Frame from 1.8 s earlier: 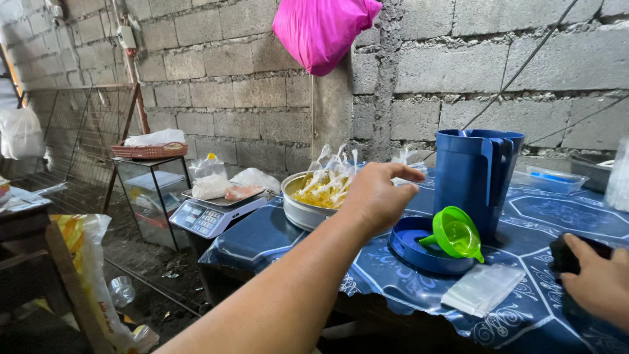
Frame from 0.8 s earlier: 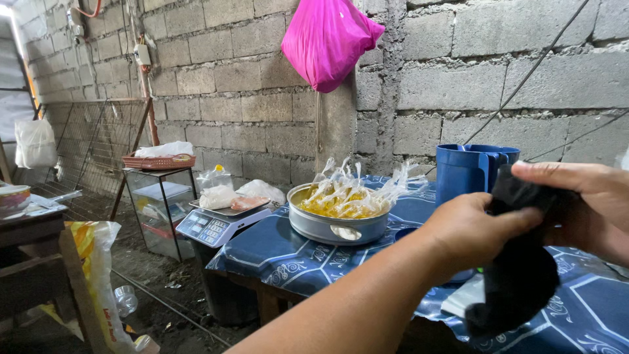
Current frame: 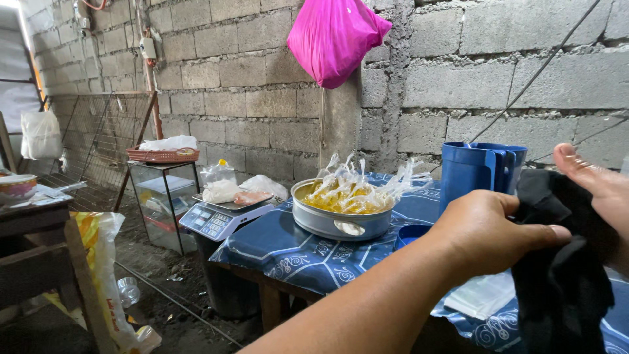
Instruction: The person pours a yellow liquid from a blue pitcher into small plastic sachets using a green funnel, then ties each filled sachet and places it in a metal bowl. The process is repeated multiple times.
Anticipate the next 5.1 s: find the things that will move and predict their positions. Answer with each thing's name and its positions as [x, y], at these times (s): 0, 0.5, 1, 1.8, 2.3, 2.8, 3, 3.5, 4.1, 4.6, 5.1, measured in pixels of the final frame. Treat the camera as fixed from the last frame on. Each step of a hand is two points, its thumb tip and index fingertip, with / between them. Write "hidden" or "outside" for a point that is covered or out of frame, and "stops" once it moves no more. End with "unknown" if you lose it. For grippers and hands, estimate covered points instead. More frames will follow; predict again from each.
black cloth: [560, 261] [564, 267] [563, 267] [592, 263] [580, 264] [542, 254] [534, 262] [506, 266] [613, 279] [579, 283] [579, 283]
left hand: [567, 239]/[537, 243] [572, 241]/[543, 243] [564, 233]/[541, 234] [550, 221]/[539, 216] [555, 224]/[536, 237] [522, 237]/[514, 231] [542, 236]/[507, 231] [493, 230]/[475, 230] [464, 242]/[468, 256] [440, 260]/[440, 254] [438, 263]/[441, 258]
right hand: [566, 156]/[532, 200] [562, 163]/[532, 206] [556, 164]/[527, 199] [565, 170]/[544, 209] [555, 187]/[545, 208] [551, 201]/[534, 205] [546, 208]/[532, 214] [515, 243]/[506, 217] [595, 245]/[592, 226] [479, 291]/[502, 290] [498, 285]/[498, 286]

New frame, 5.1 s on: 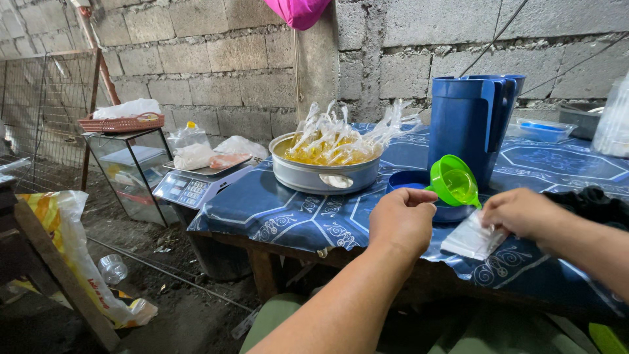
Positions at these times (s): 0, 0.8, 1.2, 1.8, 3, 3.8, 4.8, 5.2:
green funnel: [453, 182] [453, 182] [453, 182] [453, 182] [453, 182] [450, 181] [446, 116] [443, 99]
clear narrow plastic sachet: [476, 234] [568, 150] [571, 101] [462, 128] [433, 211] [404, 223] [379, 206] [383, 201]
left hand: [432, 206]/[434, 201] [437, 209]/[440, 203] [458, 168]/[457, 159] [465, 146]/[458, 160] [456, 174]/[442, 201] [426, 166]/[419, 172] [393, 163]/[389, 166] [395, 162]/[391, 164]
right hand: [486, 223]/[486, 224] [574, 147]/[559, 156] [585, 67]/[584, 65] [506, 99]/[487, 123] [465, 163]/[471, 184] [458, 166]/[467, 172] [475, 129]/[484, 127] [476, 111]/[482, 108]

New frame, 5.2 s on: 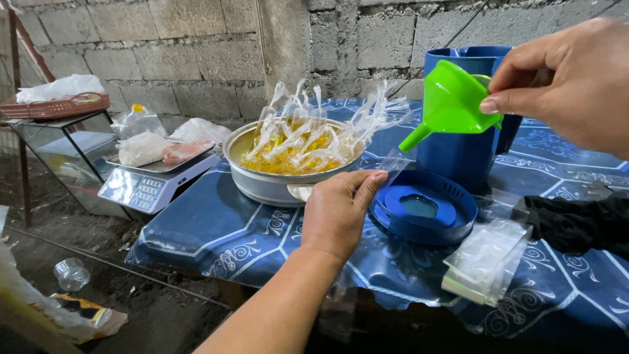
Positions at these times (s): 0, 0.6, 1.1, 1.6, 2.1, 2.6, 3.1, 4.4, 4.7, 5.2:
green funnel: [455, 102] [435, 124] [422, 117] [424, 122] [416, 112] [414, 91] [411, 89] [421, 73] [424, 74] [411, 76]
small translucent yellow measuring cup: hidden hidden hidden [433, 92] [431, 84] [463, 64] hidden [462, 55] [465, 46] [431, 37]
clear narrow plastic sachet: [369, 226] [401, 237] [414, 239] [396, 256] [392, 249] [397, 237] [398, 230] [399, 223] stops
left hand: [383, 176]/[378, 175] [413, 177]/[418, 176] [421, 166]/[423, 173] [416, 166]/[404, 169] [412, 162]/[400, 162] [415, 148]/[408, 149] [416, 146]/[408, 148] [420, 135]/[411, 135] [419, 134]/[412, 134] [410, 134]/[404, 136]
right hand: [486, 103]/[494, 99] [478, 112]/[482, 105] [463, 101]/[468, 93] [449, 83]/[457, 77] [453, 75]/[460, 74] [474, 56]/[474, 53] [460, 96]/[466, 94] [478, 32]/[482, 45] [485, 22]/[485, 37] [454, 9]/[456, 19]

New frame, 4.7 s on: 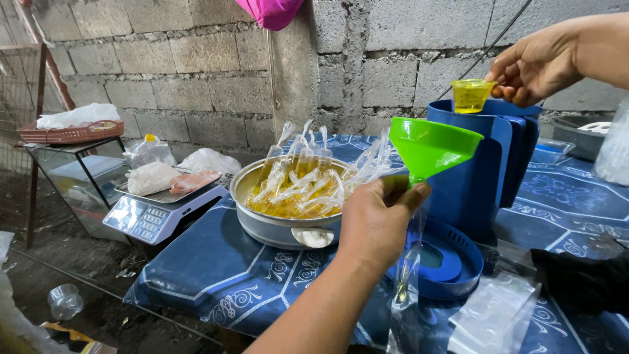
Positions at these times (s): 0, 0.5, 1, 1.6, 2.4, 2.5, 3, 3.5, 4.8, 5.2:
green funnel: [432, 148] [418, 147] [403, 145] [398, 134] [403, 99] [406, 98] [420, 42] [409, 64] [405, 76] [411, 80]
small translucent yellow measuring cup: [471, 95] [438, 90] [407, 88] [421, 43] [429, 11] [430, 10] [460, 86] [469, 110] [489, 93] [483, 67]
clear narrow plastic sachet: [405, 280] [404, 279] [392, 282] [384, 289] [384, 293] [387, 294] [392, 244] [389, 225] [380, 226] [382, 228]
left hand: [427, 189]/[419, 186] [417, 188]/[411, 187] [404, 187]/[404, 182] [396, 180]/[407, 180] [395, 163]/[413, 164] [400, 160]/[418, 159] [409, 112]/[424, 119] [404, 117]/[412, 116] [402, 127]/[407, 125] [409, 130]/[413, 128]
right hand: [491, 74]/[490, 87] [460, 66]/[462, 74] [439, 68]/[444, 68] [477, 55]/[482, 64] [499, 4]/[493, 43] outside/[486, 31] outside/[491, 1] [485, 92]/[496, 98] [509, 80]/[515, 79] [516, 44]/[515, 56]

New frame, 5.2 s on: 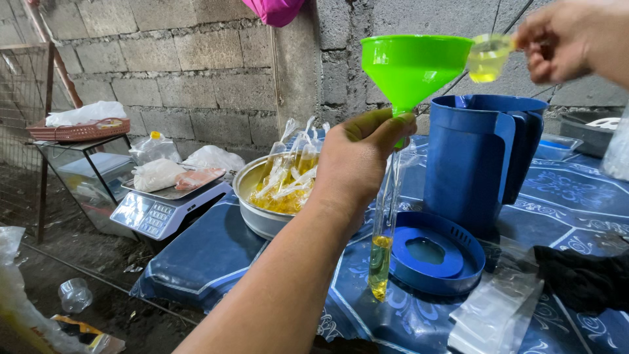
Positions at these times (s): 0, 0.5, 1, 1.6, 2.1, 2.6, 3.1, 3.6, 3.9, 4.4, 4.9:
green funnel: [413, 68] [404, 63] [393, 45] [406, 95] [424, 175] [431, 199] [425, 223] [419, 222] [424, 216] [435, 211] [488, 120]
small translucent yellow measuring cup: [487, 58] [405, 6] outside [422, 21] [481, 46] [482, 37] [443, 75] [405, 174] [408, 207] [421, 197] [433, 218]
clear narrow plastic sachet: [383, 218] [382, 216] [381, 228] [382, 295] [397, 332] [401, 338] [398, 350] [396, 344] [400, 340] [403, 353] [406, 341]
left hand: [410, 119]/[414, 117] [402, 113]/[408, 113] [392, 108]/[404, 107] [401, 158]/[416, 156] [419, 232]/[431, 219] [421, 256]/[428, 238] [418, 279]/[426, 264] [413, 277]/[420, 260] [419, 269]/[427, 252] [434, 275]/[445, 259] [430, 271]/[441, 268]
right hand: [521, 34]/[521, 45] outside/[472, 5] [470, 1]/[454, 25] [498, 10]/[493, 24] [501, 39]/[502, 40] [488, 77]/[498, 75] [480, 106]/[493, 101] [472, 126]/[487, 118] [466, 114]/[456, 122] [468, 198]/[448, 97] [484, 115]/[478, 81]

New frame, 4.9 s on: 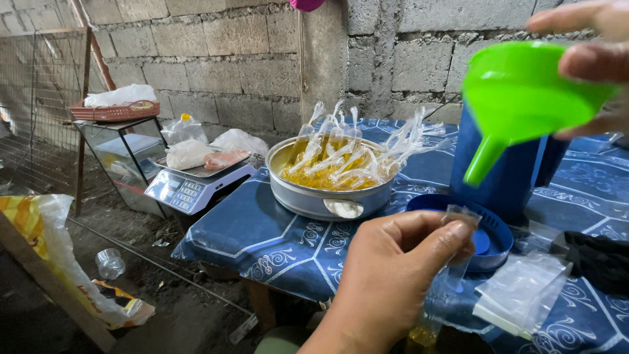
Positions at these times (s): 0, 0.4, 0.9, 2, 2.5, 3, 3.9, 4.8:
green funnel: [526, 98] [473, 194] [480, 233] stops
small translucent yellow measuring cup: [476, 174] [473, 192] [488, 237] [488, 237] [488, 237] hidden hidden hidden
clear narrow plastic sachet: [440, 290] [434, 292] [435, 281] [410, 249] [491, 262] [516, 295] [572, 339] outside
left hand: [467, 227]/[475, 230] [465, 221]/[466, 217] [481, 212]/[470, 200] [443, 133]/[475, 141] [539, 110]/[515, 104] outside/[626, 110] outside/[605, 84] outside
right hand: [521, 95]/[516, 64] [455, 222]/[489, 146] unknown

